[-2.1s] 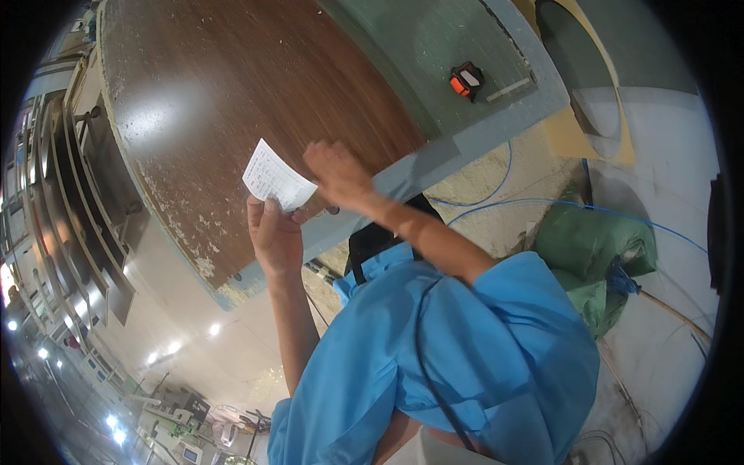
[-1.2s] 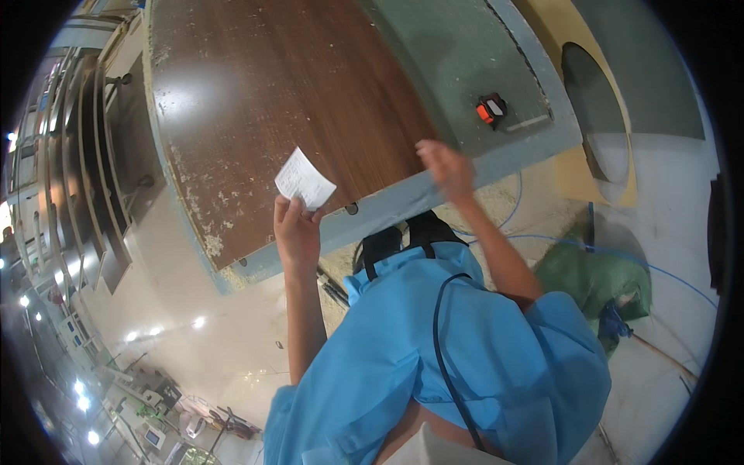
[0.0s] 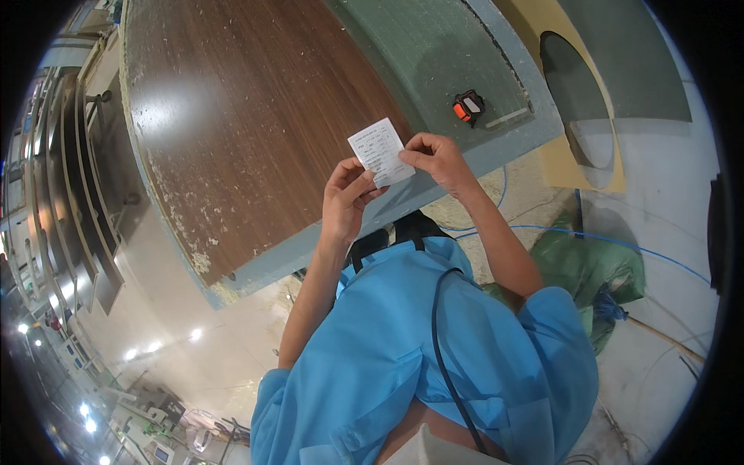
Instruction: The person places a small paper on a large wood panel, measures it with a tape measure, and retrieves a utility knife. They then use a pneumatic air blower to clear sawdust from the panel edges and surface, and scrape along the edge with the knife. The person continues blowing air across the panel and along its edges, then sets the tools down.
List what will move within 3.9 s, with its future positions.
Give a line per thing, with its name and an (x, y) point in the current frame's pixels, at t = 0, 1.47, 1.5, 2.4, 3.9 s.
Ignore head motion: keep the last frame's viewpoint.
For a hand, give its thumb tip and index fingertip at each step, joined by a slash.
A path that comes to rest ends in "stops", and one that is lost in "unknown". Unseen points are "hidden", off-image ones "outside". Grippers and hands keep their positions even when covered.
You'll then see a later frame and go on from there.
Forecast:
small white paper label: (381, 152) (376, 158) (375, 157) (377, 139) (380, 135)
left hand: (367, 171)/(366, 162) (368, 164)/(361, 162) (367, 163)/(359, 162) (368, 146)/(361, 152) (387, 156)/(372, 130)
right hand: (401, 153)/(404, 158) (390, 159)/(399, 159) (388, 159)/(397, 160) (386, 140)/(396, 143) (431, 135)/(445, 125)

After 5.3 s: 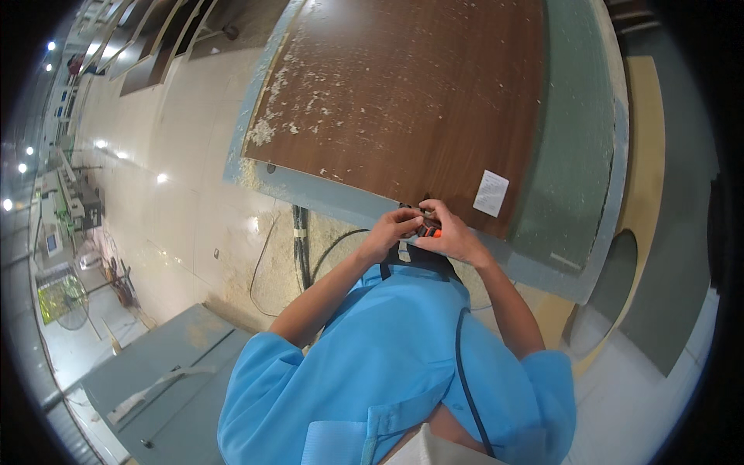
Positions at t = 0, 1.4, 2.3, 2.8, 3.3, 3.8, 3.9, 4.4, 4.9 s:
orange and black tape measure: (428, 227) (531, 237) (528, 246) (528, 246) (511, 266) (464, 262) (466, 261) (404, 383) (514, 132)
left hand: (419, 219)/(423, 217) (280, 198)/(279, 196) (324, 184)/(325, 184) (334, 180)/(336, 183) (350, 183)/(355, 186) (461, 197)/(459, 203) (476, 182)/(473, 187) (502, 42)/(502, 49) (411, 132)/(413, 116)
right hand: (420, 242)/(424, 207) (525, 247)/(525, 229) (521, 258)/(519, 236) (519, 257)/(519, 236) (501, 273)/(497, 256) (450, 253)/(454, 245) (451, 255)/(460, 246) (406, 378)/(407, 367) (517, 114)/(513, 123)

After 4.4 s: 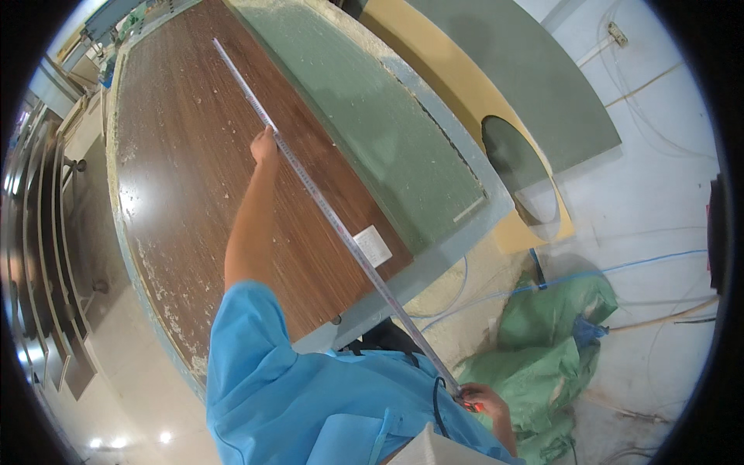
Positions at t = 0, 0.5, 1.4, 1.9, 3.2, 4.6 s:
orange and black tape measure: (470, 402) (340, 195) (331, 197) (283, 135) (396, 306) (388, 379)
left hand: (271, 128)/(276, 132) (283, 269)/(272, 257) (287, 275)/(274, 262) (290, 277)/(276, 263) (279, 280)/(272, 267) (179, 340)/(187, 334)
right hand: (467, 397)/(460, 390) (329, 176)/(334, 186) (321, 180)/(324, 187) (271, 121)/(279, 128) (387, 310)/(395, 299) (380, 385)/(369, 371)

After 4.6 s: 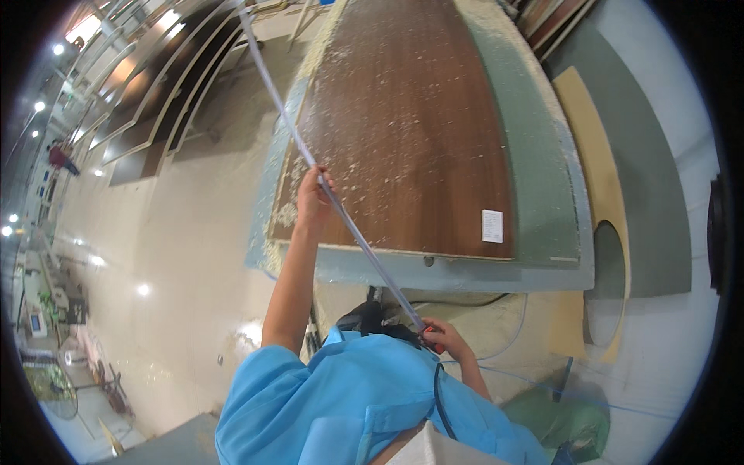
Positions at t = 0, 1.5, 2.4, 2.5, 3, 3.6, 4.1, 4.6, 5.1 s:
orange and black tape measure: (431, 337) (190, 343) (106, 410) (106, 418) (119, 434) (114, 431) (114, 431) (111, 430) (114, 441)
left hand: (314, 166)/(324, 169) (178, 378)/(187, 372) (180, 390)/(187, 382) (174, 397)/(179, 387) (154, 430)/(158, 427) (140, 409)/(146, 408) (100, 421)/(103, 422) (109, 429)/(111, 435) (112, 437)/(115, 444)
right hand: (425, 335)/(420, 322) (166, 355)/(171, 350) (102, 413)/(95, 413) (103, 419)/(95, 420) (108, 435)/(112, 442) (102, 435)/(106, 438) (119, 456)/(125, 464) (109, 436)/(111, 439) (121, 449)/(123, 453)

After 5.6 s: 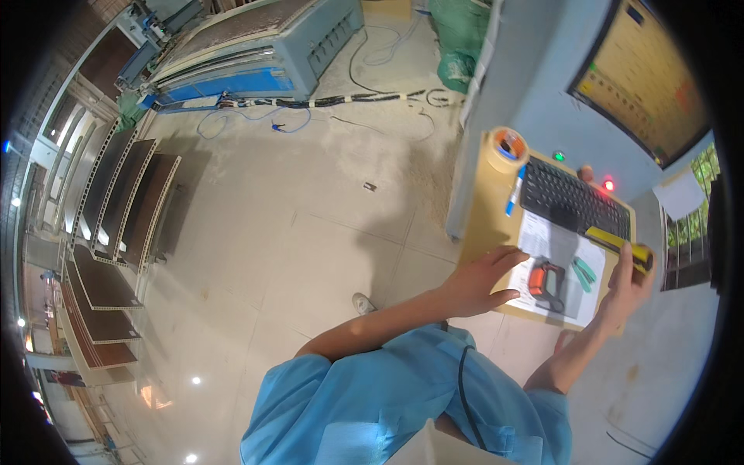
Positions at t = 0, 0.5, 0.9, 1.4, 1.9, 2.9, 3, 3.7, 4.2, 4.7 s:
yellow and black utility knife: (617, 245) (315, 186) (258, 111) (249, 67) (248, 39) (252, 32) (252, 32) (253, 35) (288, 29) (252, 30)
left hand: (511, 295)/(523, 254) (311, 183)/(324, 187) (256, 140)/(265, 143) (263, 246)/(264, 252) (213, 114)/(217, 116) (253, 46)/(254, 50) stops
right hand: (630, 247)/(631, 248) (338, 203)/(338, 200) (268, 119)/(272, 126) (255, 68)/(252, 77) (249, 44)/(252, 45) (254, 34)/(253, 32) (255, 35)/(253, 33) (258, 36)/(256, 38) (290, 29)/(287, 32) (255, 32)/(254, 30)

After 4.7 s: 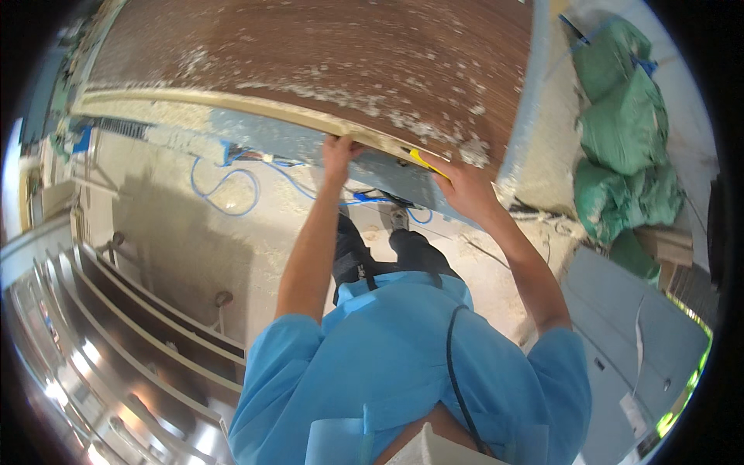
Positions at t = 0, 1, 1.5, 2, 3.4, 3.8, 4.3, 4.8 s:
yellow and black utility knife: (424, 163) (314, 113) (437, 158) (533, 217) (180, 90) (180, 90) (258, 99) (306, 112)
long thin wood offcut strip: (238, 103) (211, 100) (261, 107) (263, 106) (152, 95) (160, 95) (167, 94) (161, 97)
left hand: (350, 134)/(354, 129) (358, 137)/(359, 135) (348, 136)/(350, 136) (343, 133)/(343, 132) (192, 96)/(197, 94) (188, 97)/(193, 96) stops
right hand: (435, 176)/(422, 153) (333, 125)/(319, 110) (463, 181)/(435, 158) (539, 235)/(533, 213) (190, 94)/(183, 88) (190, 100)/(189, 95) (276, 114)/(259, 99) (317, 127)/(302, 104)

